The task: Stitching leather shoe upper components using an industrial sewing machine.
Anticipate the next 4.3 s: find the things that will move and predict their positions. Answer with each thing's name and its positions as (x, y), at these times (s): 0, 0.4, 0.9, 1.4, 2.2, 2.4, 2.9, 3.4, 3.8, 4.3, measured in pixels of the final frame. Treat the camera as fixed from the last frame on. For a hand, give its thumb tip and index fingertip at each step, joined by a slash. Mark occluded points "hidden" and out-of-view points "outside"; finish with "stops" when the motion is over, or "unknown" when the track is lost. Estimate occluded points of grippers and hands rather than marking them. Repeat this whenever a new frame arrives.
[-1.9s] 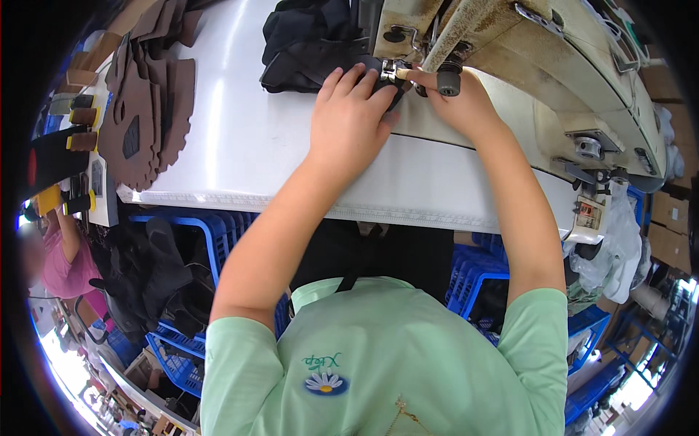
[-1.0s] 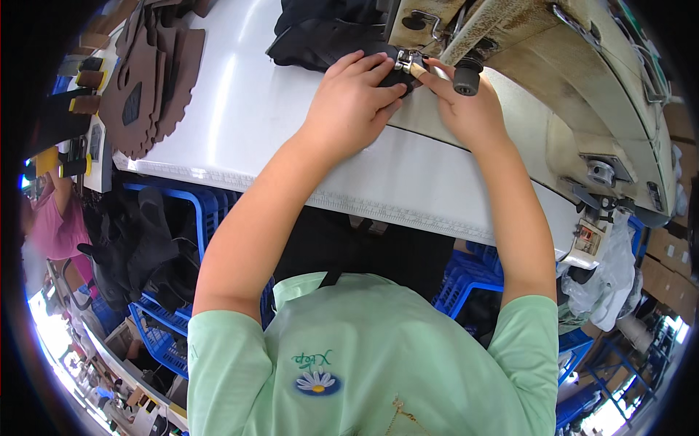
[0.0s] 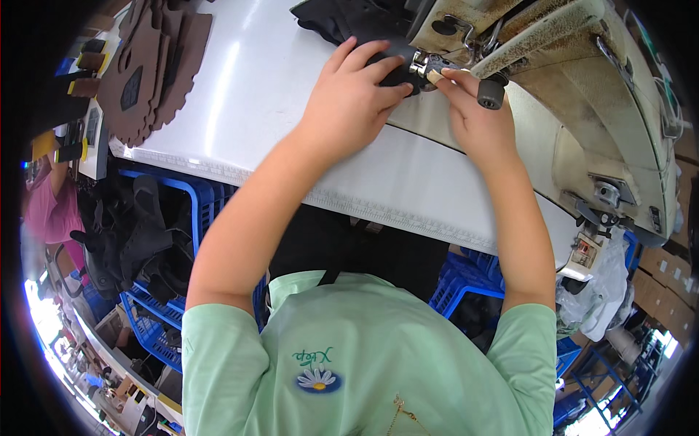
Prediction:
black shoe upper: (363, 24) (368, 23) (375, 19) (372, 16) (372, 14) (370, 12) (359, 1) outside outside outside
gray sewing machine handwheel: (651, 239) (651, 239) (651, 239) (651, 239) (651, 239) (651, 239) (651, 239) (651, 239) (651, 239) (653, 222)
left hand: (392, 97)/(405, 86) (392, 93)/(406, 84) (391, 85)/(405, 77) (388, 83)/(406, 72) (382, 81)/(403, 69) (382, 82)/(403, 69) (380, 85)/(398, 73) (381, 84)/(399, 73) (382, 81)/(398, 69) (359, 51)/(383, 46)
right hand: (449, 96)/(439, 85) (450, 96)/(437, 83) (458, 96)/(436, 77) (457, 96)/(436, 74) (458, 97)/(434, 70) (456, 97)/(434, 70) (451, 99)/(430, 71) (442, 103)/(445, 95) (453, 105)/(443, 84) (641, 241)/(640, 227)

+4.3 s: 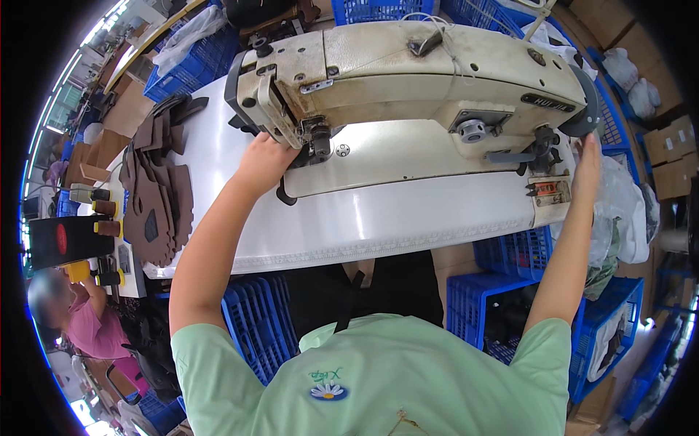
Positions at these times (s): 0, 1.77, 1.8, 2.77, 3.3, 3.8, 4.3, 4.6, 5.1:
black shoe upper: (242, 123) (241, 175) (241, 175) (254, 155) (222, 172) (222, 173) (191, 206) (199, 231) (212, 260)
orange thread snips: (543, 189) (485, 224) (470, 224) (322, 152) (308, 178) (292, 180) (307, 203) (310, 226) (285, 257)
left hand: (283, 156)/(296, 145) (291, 186)/(287, 167) (292, 186)/(288, 167) (302, 182)/(300, 155) (253, 208)/(255, 178) (251, 208)/(254, 179) (173, 249)/(167, 215) (167, 293)/(158, 250) (173, 326)/(161, 284)
right hand: (594, 135)/(588, 126) (499, 209)/(493, 200) (481, 213)/(473, 203) (288, 151)/(290, 137) (313, 186)/(303, 163) (300, 183)/(289, 172) (304, 221)/(295, 181) (305, 243)/(299, 202) (311, 269)/(284, 248)

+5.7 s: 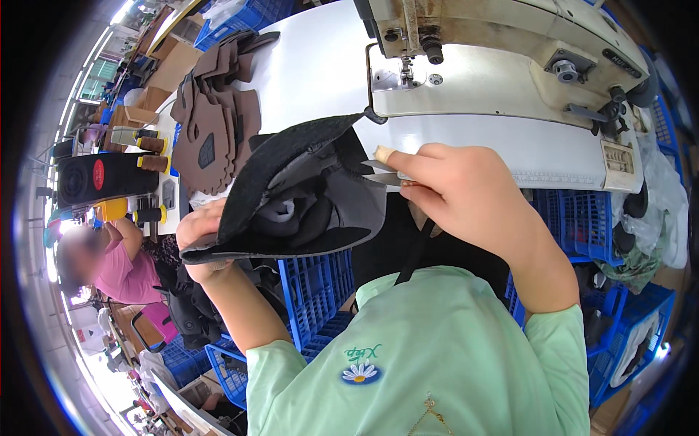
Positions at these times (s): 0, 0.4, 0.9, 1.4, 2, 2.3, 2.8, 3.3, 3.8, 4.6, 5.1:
black shoe upper: (293, 194) (295, 209) (283, 213) (281, 203) (228, 367) (274, 384) hidden hidden hidden hidden hidden
orange thread snips: (387, 174) (404, 187) (430, 198) (434, 183) (449, 107) (445, 121) (611, 144) stops
black shoe upper: hidden hidden hidden hidden hidden hidden hidden (574, 308) (559, 307) (578, 299) (544, 284)
left hand: (232, 268)/(227, 223) (215, 276)/(221, 241) (194, 277)/(209, 252) (216, 276)/(214, 236) (243, 407)/(222, 392) (291, 379)/(287, 377) (240, 277)/(236, 269) (476, 157)/(516, 124) (459, 145)/(506, 115) (521, 273)/(530, 238) (502, 250)/(513, 236)
right hand: (417, 190)/(392, 164) (414, 204)/(393, 172) (430, 212)/(409, 182) (452, 195)/(435, 166) (450, 111)/(452, 91) (442, 127)/(442, 105) (599, 146)/(599, 132) (568, 287)/(575, 287) (547, 321)/(548, 320) (573, 333)/(582, 333) (556, 300)/(555, 288)

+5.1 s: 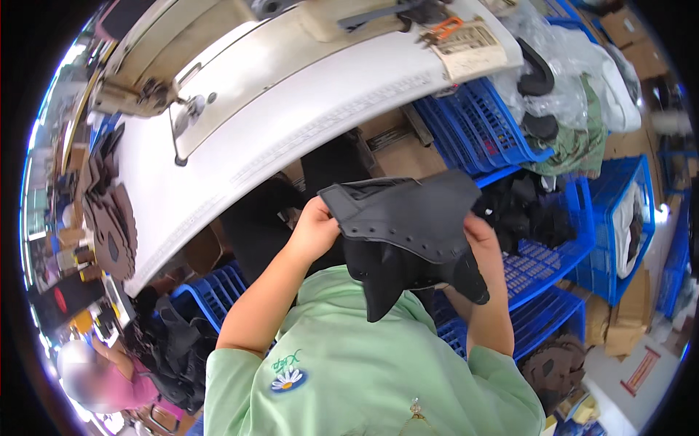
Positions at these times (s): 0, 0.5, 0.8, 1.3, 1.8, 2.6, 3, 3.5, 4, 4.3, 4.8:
black shoe upper: (406, 231) (361, 260) (352, 250) (358, 263) (322, 160) (326, 158) (304, 164) (192, 215) (175, 257) (182, 251) (182, 266)
curved black leather strip: hidden hidden hidden hidden (539, 71) (581, 93) (540, 129) (318, 161) (254, 225) (256, 211) (269, 97)
left hand: (354, 214)/(361, 193) (339, 218)/(345, 187) (327, 209)/(330, 187) (326, 215)/(334, 189) (271, 125)/(274, 120) (274, 136)/(278, 135) (245, 148)/(252, 139) (181, 237)/(194, 199) (191, 266)/(217, 193) (212, 254)/(222, 190) (192, 247)/(194, 232)
right hand: (459, 237)/(450, 224) (374, 225)/(361, 232) (376, 217)/(361, 225) (375, 211)/(359, 221) (547, 73)/(553, 79) (581, 94)/(589, 90) (535, 147)/(551, 116) (317, 216)/(310, 178) (274, 250)/(248, 239) (270, 237)/(249, 222) (263, 110)/(259, 95)

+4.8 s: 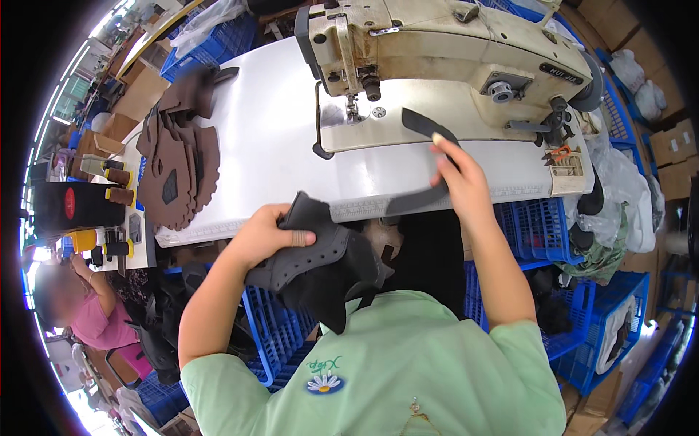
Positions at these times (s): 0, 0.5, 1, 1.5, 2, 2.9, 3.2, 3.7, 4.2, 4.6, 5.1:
black shoe upper: (317, 262) (287, 216) (324, 170) (317, 174) (317, 174) (332, 180) (328, 180) (334, 175) stops
curved black leather strip: (446, 150) (362, 166) (422, 135) (369, 160) (365, 191) (405, 205) (395, 206) (385, 172) (393, 172) (390, 174) (392, 168)
left hand: (314, 242)/(310, 226) (280, 190)/(276, 180) (328, 148)/(313, 144) (326, 145)/(312, 136) (338, 137)/(326, 130) (343, 134)/(314, 144) (342, 130)/(313, 143) (343, 124)/(313, 134) stops
right hand: (438, 159)/(433, 141) (363, 169)/(351, 158) (414, 139)/(411, 113) (369, 178)/(366, 158) (364, 171)/(372, 162) (373, 160)/(370, 149) (368, 160)/(373, 152) (367, 140)/(369, 129) stops

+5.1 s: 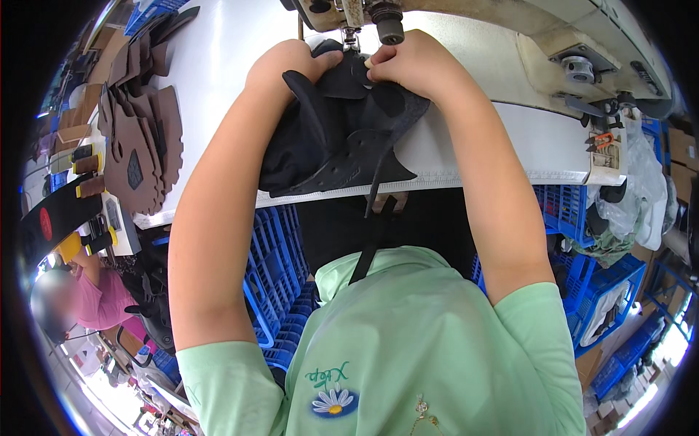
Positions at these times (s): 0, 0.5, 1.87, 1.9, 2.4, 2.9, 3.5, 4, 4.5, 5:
black shoe upper: (331, 129) (334, 126) (339, 115) (339, 114) (340, 117) (341, 115) (340, 114) (326, 115) (323, 111) (322, 109)
curved black leather strip: (404, 122) (399, 112) (405, 99) (406, 98) (402, 104) (404, 104) (404, 104) (399, 105) (397, 101) (401, 97)
left hand: (339, 58)/(303, 71) (341, 53)/(300, 66) (342, 43)/(306, 58) (342, 43)/(306, 58) (343, 45)/(305, 61) (339, 47)/(313, 56) (340, 45)/(313, 55) (322, 74)/(303, 70) (327, 73)/(310, 67) (325, 69)/(316, 58)
right hand: (369, 80)/(375, 70) (370, 73)/(375, 62) (374, 65)/(375, 49) (373, 64)/(374, 49) (374, 69)/(376, 56) (373, 68)/(374, 59) (376, 69)/(375, 58) (375, 70)/(377, 58) (374, 68)/(375, 55) (374, 61)/(379, 46)

